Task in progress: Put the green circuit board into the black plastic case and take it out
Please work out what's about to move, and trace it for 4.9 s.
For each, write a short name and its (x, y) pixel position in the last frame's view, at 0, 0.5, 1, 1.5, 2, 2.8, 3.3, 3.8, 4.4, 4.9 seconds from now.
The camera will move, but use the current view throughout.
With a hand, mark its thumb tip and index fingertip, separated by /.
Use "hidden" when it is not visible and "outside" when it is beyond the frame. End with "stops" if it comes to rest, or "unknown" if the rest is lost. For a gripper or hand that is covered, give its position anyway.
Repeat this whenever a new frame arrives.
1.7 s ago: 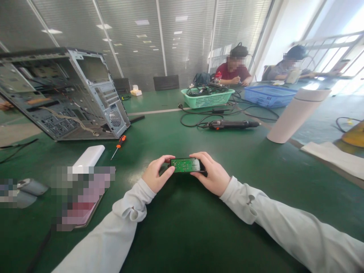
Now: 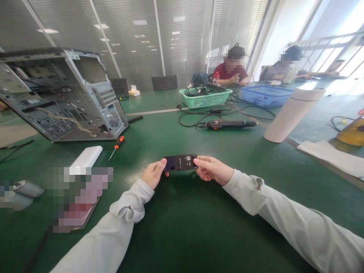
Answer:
black plastic case: (180, 163) (185, 164) (183, 170) (180, 171) (167, 170) (167, 167) (169, 163) stops
green circuit board: hidden hidden (182, 165) (180, 165) (174, 164) (181, 167) (186, 170) (184, 172) (202, 170) (197, 173)
left hand: (166, 157)/(168, 175) (177, 176)/(174, 156) (175, 177)/(172, 162) (176, 178)/(172, 164) (176, 177)/(172, 163) (173, 174)/(168, 164) (170, 171)/(166, 161) stops
right hand: (191, 161)/(193, 164) (192, 165)/(194, 156) (193, 173)/(190, 157) (183, 169)/(180, 155) (171, 169)/(172, 163) (181, 148)/(181, 151) (189, 157)/(181, 161) (187, 160)/(182, 162) (193, 158)/(189, 163) (190, 159)/(183, 166)

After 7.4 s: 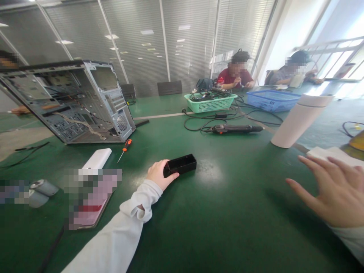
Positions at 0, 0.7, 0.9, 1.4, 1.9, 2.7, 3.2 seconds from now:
black plastic case: (181, 165) (188, 165) (188, 165) (188, 164) (189, 165) stops
left hand: (176, 174)/(171, 164) (178, 170)/(176, 154) (178, 169)/(174, 153) (177, 171)/(173, 158) (176, 165)/(177, 157) (176, 166)/(178, 161) (179, 168)/(178, 158)
right hand: (292, 182)/(300, 156) (198, 170)/(198, 160) (200, 173)/(198, 162) (206, 169)/(199, 155) (197, 164)/(198, 164) (205, 156)/(201, 175) (197, 167)/(199, 164)

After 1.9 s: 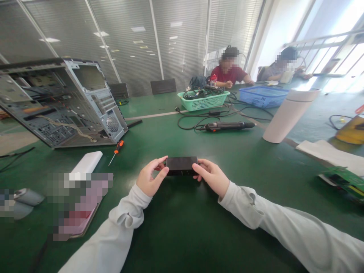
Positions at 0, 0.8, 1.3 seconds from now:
right hand: (189, 164)/(191, 164) (197, 156)/(194, 175) (189, 168)/(192, 164)

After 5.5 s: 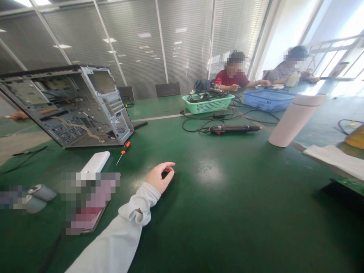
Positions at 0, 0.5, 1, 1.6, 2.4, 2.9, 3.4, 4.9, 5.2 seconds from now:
black plastic case: (347, 199) (347, 199) (251, 184) (185, 174) (190, 170) (186, 169) (185, 173) stops
green circuit board: (351, 187) (351, 187) (252, 178) (185, 172) (189, 162) hidden hidden (185, 167) (185, 170)
left hand: (172, 171)/(175, 165) (172, 171)/(175, 166) (172, 171)/(175, 165) (163, 161)/(171, 161) (179, 176)/(178, 156) (182, 180)/(175, 167) (171, 162)/(172, 182) (179, 180)/(177, 165) (178, 181)/(177, 167)

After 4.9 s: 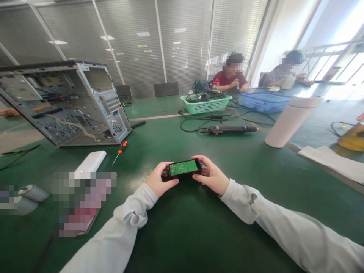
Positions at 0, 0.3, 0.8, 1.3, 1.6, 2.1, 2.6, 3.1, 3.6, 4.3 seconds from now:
black plastic case: (184, 172) (183, 174) (183, 178) (169, 176) (168, 176) (173, 172) (181, 174) stops
green circuit board: (183, 167) (182, 171) (183, 172) (177, 172) (176, 171) (180, 166) (193, 157) (196, 157) (192, 156) (202, 155)
left hand: (177, 180)/(175, 165) (176, 181)/(175, 167) (178, 182)/(175, 168) (179, 183)/(175, 168) (179, 182)/(176, 166) (179, 178)/(176, 162) (176, 172)/(174, 162) stops
right hand: (194, 176)/(191, 159) (194, 179)/(192, 163) (189, 180)/(189, 168) (172, 177)/(172, 168) (174, 173)/(175, 168) (179, 167)/(177, 162) (196, 145)/(195, 147) (201, 145)/(191, 151) (192, 147)/(190, 144) (201, 150)/(190, 148)

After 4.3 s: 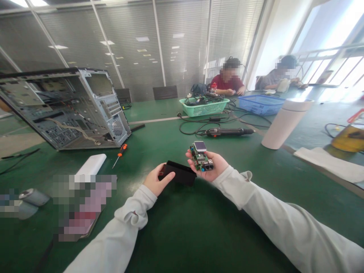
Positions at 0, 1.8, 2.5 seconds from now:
green circuit board: (201, 157) hidden (323, 182)
right hand: (199, 153)/(189, 151) (270, 180)/(270, 162) (192, 174)/(190, 163)

